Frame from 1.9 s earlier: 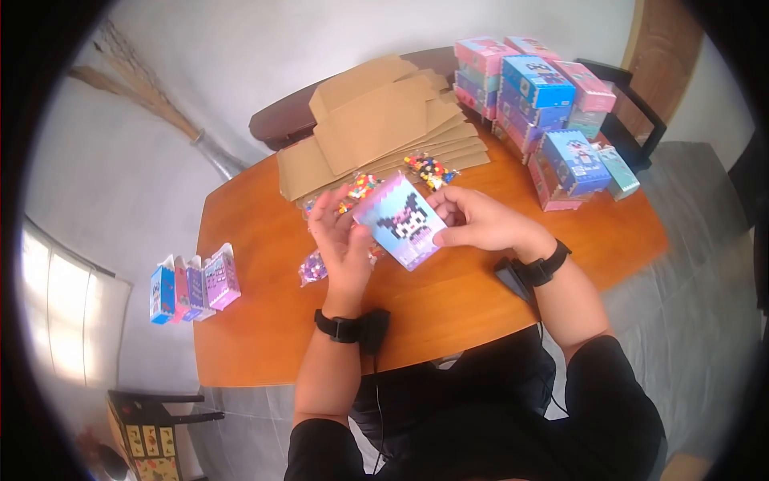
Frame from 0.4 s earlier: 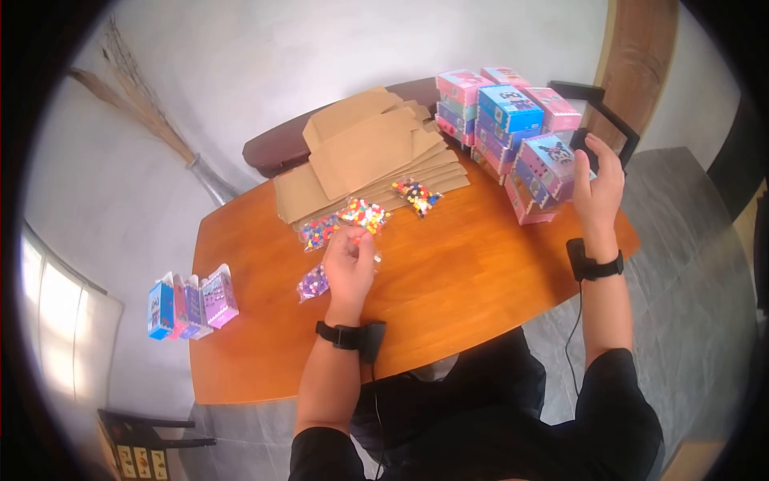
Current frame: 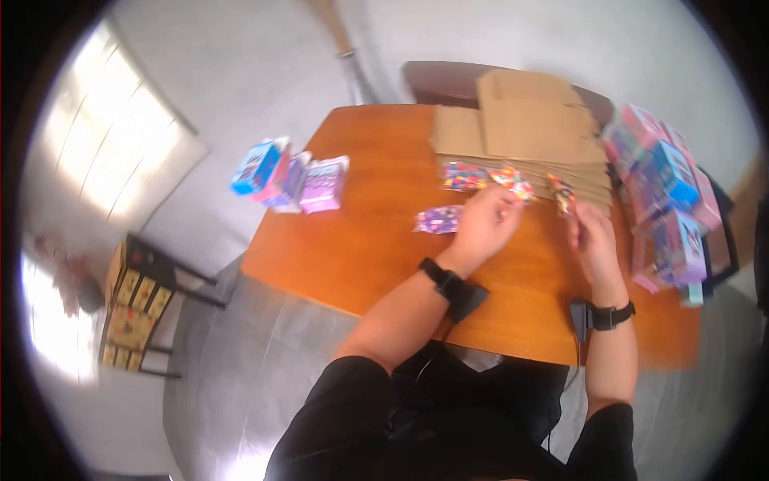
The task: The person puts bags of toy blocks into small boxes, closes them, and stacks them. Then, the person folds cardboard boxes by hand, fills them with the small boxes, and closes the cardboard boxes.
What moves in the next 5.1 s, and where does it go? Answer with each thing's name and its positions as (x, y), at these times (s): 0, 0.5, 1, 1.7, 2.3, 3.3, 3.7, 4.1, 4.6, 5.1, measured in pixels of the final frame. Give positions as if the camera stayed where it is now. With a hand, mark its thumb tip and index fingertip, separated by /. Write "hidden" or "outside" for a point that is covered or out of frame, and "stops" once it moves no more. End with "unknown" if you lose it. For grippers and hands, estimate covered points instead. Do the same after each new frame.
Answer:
lilac toy box: (322, 185) (322, 185) (339, 176) (546, 233) (554, 250) (546, 250) stops
bag of black, yellow and red blocks: (562, 195) (562, 195) (562, 195) (562, 195) (562, 195) (610, 181) (567, 220) (551, 240) (551, 240) hidden
left hand: (518, 206)/(512, 204) (385, 159)/(362, 148) (347, 180)/(315, 171) (532, 239)/(533, 198) (537, 260)/(549, 237) (531, 252)/(539, 214) (531, 256)/(538, 217) (537, 256)/(541, 203) (535, 235)/(546, 214) (532, 245)/(546, 227)
right hand: (580, 206)/(568, 209) (563, 218)/(556, 224) (560, 218)/(554, 224) (548, 249)/(549, 209) (560, 249)/(561, 216) (612, 199)/(630, 184) (585, 233)/(588, 201) (585, 229)/(580, 201) (570, 237)/(569, 211) (565, 251)/(566, 240)

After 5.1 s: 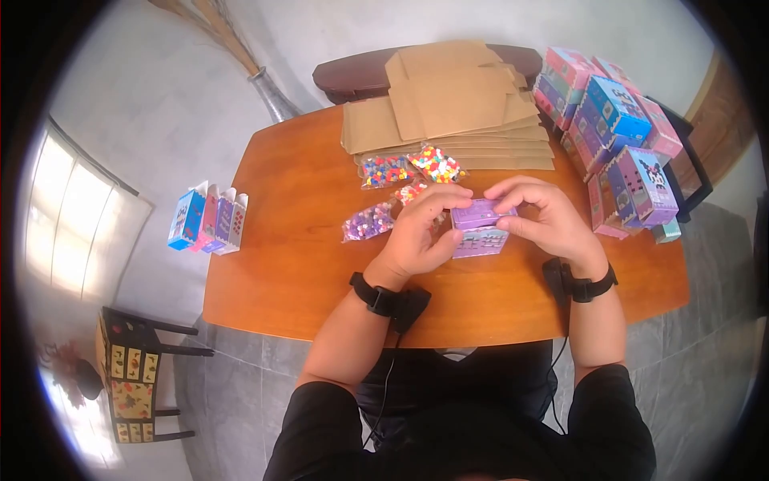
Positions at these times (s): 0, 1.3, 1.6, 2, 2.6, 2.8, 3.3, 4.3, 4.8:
lilac toy box: (482, 228) (608, 165) (663, 174) (654, 172) (662, 178) stops
pink toy box with duck picture: (207, 222) (207, 222) (207, 222) (207, 222) (207, 222) (207, 222) (207, 222) (205, 223) (223, 219)
indigo toy box: (223, 224) (223, 224) (223, 224) (223, 224) (223, 224) (223, 224) (223, 224) (220, 224) (239, 222)
pale grey toy box: (237, 225) (237, 225) (237, 225) (237, 225) (237, 225) (237, 225) (237, 225) (235, 220) (254, 218)
left hand: (460, 229)/(470, 207) (419, 186)/(414, 165) (447, 199)/(443, 186) (446, 197)/(444, 189) (445, 196)/(438, 188) (444, 197)/(435, 179) (312, 177)/(278, 180) (236, 237)/(200, 242) (252, 237)/(231, 236)
right hand: (500, 227)/(498, 215) (664, 185)/(651, 181) (696, 194)/(685, 200) (694, 189)/(685, 197) (532, 158)/(522, 168) (511, 178)/(502, 188) (501, 184)/(496, 195) unknown

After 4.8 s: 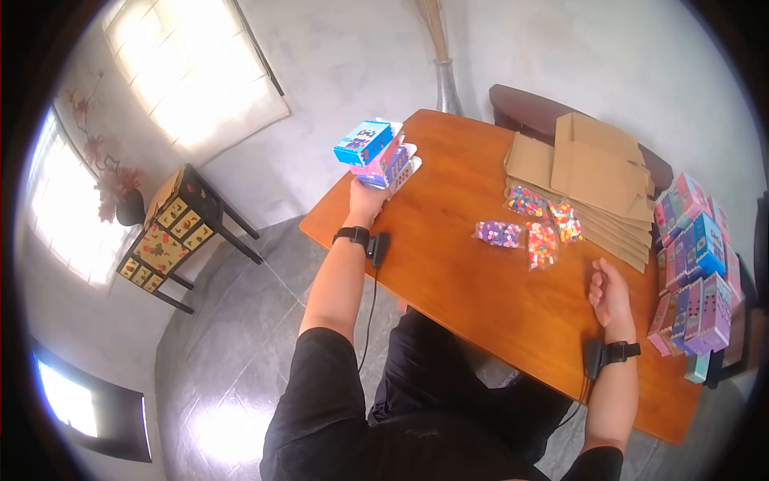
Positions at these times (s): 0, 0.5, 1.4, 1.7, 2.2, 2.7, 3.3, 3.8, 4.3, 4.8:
bright blue toy box: (363, 142) (405, 161) (588, 248) (595, 274) (588, 284) (582, 279) (579, 282) (579, 284) (578, 285) (582, 279)
pink toy box with duck picture: (379, 160) (419, 182) (416, 172) stops
indigo toy box: (389, 171) (429, 193) stops
pale grey toy box: (402, 176) (443, 198) stops
bag of white, yellow and red blocks: (565, 220) (565, 220) (565, 220) (565, 220) (565, 220) (565, 220) (581, 223) (590, 263) (583, 267) (579, 274)
left hand: (396, 189)/(375, 177) (433, 219)/(393, 191) (563, 277)/(568, 218) (575, 275)/(578, 246) (554, 296)/(582, 285) (560, 283)/(564, 253) (555, 282)/(578, 243) (556, 280)/(580, 245) (559, 282)/(578, 242) (563, 277)/(577, 228)

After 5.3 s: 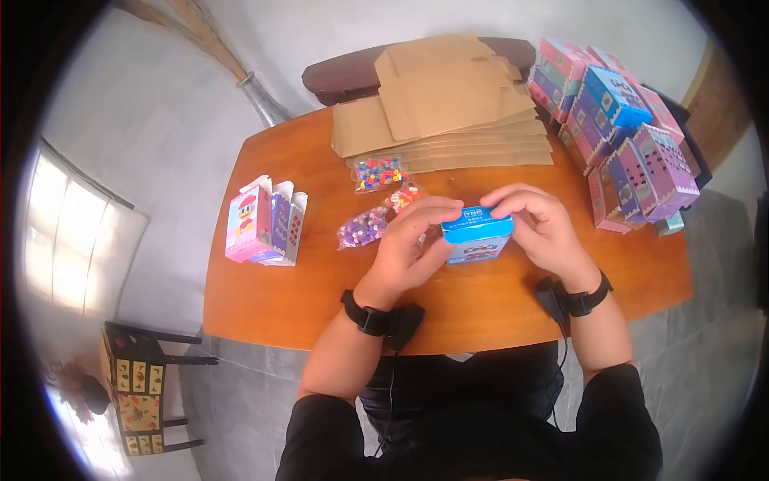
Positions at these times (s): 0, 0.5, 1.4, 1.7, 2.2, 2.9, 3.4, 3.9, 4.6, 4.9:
bright blue toy box: (477, 236) (476, 234) (552, 210) (679, 276) (646, 230) (647, 238) stops
pink toy box with duck picture: (249, 224) (249, 224) (249, 224) (249, 224) (249, 224) (249, 224) (340, 160) (477, 226) (482, 236) (505, 245)
left hand: (453, 239)/(460, 214) (456, 240)/(464, 217) (416, 202)/(406, 177) (419, 202)/(419, 188) (409, 199)/(410, 190) (366, 186)/(342, 175) (358, 207)/(308, 156) (469, 246)/(461, 198) (476, 266)/(462, 239) (486, 278)/(478, 252)
right hand: (506, 220)/(496, 205) (501, 233)/(492, 220) (590, 240)/(581, 194) (699, 297)/(689, 278) (668, 238)/(662, 225) (522, 172)/(510, 166) (485, 200)/(474, 189) (475, 244)/(461, 196) (501, 229)/(498, 204) (504, 232)/(501, 202)

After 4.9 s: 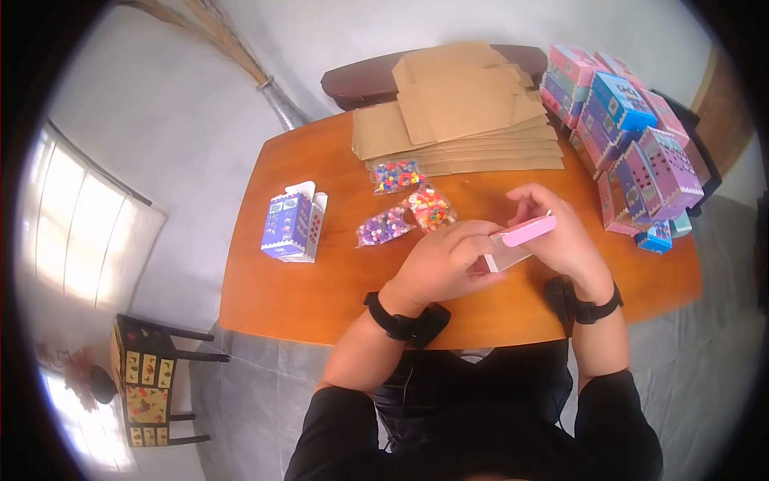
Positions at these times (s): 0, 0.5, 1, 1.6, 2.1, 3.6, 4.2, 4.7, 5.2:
pink toy box with duck picture: (517, 244) (506, 232) (461, 223) (493, 218) (498, 233) (487, 230) (491, 225) (479, 204) (652, 242)
bag of red, pink and yellow blocks: (430, 208) (430, 208) (482, 178) (571, 127) (508, 182) hidden hidden hidden hidden
left hand: (498, 274)/(491, 247) (489, 254)/(482, 226) (446, 236)/(412, 183) (474, 232)/(469, 182) (475, 238)/(475, 192) (466, 227)/(475, 201) (473, 226)/(479, 208) (457, 209)/(446, 180) (446, 203)/(438, 174)
right hand: (516, 230)/(512, 202) (520, 219)/(517, 199) (479, 200)/(480, 204) (593, 144)/(586, 139) (535, 191)/(538, 177) (501, 235)/(499, 208) (505, 229)/(500, 216) (504, 241)/(493, 190) (642, 290)/(637, 252)

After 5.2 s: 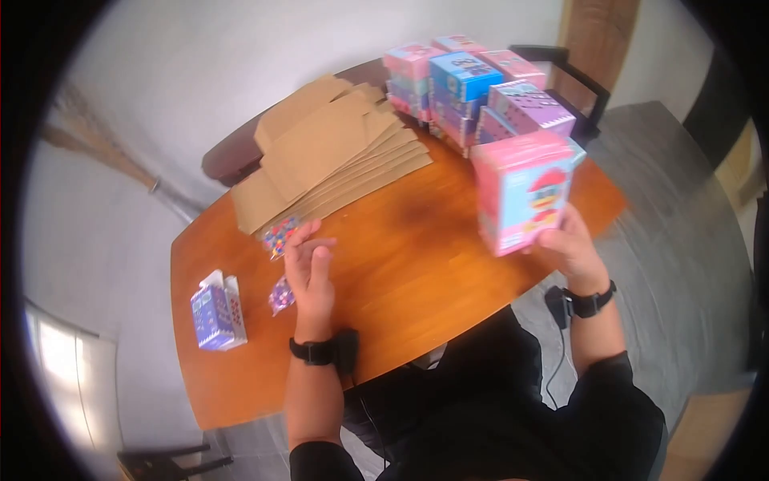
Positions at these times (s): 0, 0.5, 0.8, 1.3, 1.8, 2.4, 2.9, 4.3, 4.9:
pink toy box with duck picture: (524, 192) (576, 155) (558, 167) stops
indigo toy box: (211, 315) (211, 315) (211, 315) (211, 315) (211, 304) (357, 233) (378, 242) (363, 198) (376, 239)
bag of purple and white blocks: (282, 295) (282, 295) (282, 295) (282, 295) (282, 295) (282, 295) (282, 295) (259, 295) (352, 202)
left hand: (319, 249)/(305, 225) (340, 247)/(336, 234) (338, 245)/(334, 235) (332, 244)/(326, 238) (219, 302)/(188, 299) (340, 257)/(318, 230) (363, 273)/(366, 243) (348, 252)/(338, 235) (357, 255)/(337, 224)
right hand: (534, 241)/(516, 208) (592, 165)/(582, 168) (575, 156)/(570, 162) (368, 194)/(366, 200) (373, 212)/(374, 217) (368, 240)/(355, 209) (370, 245)/(357, 217) (285, 313)/(284, 297) (356, 221)/(336, 174)

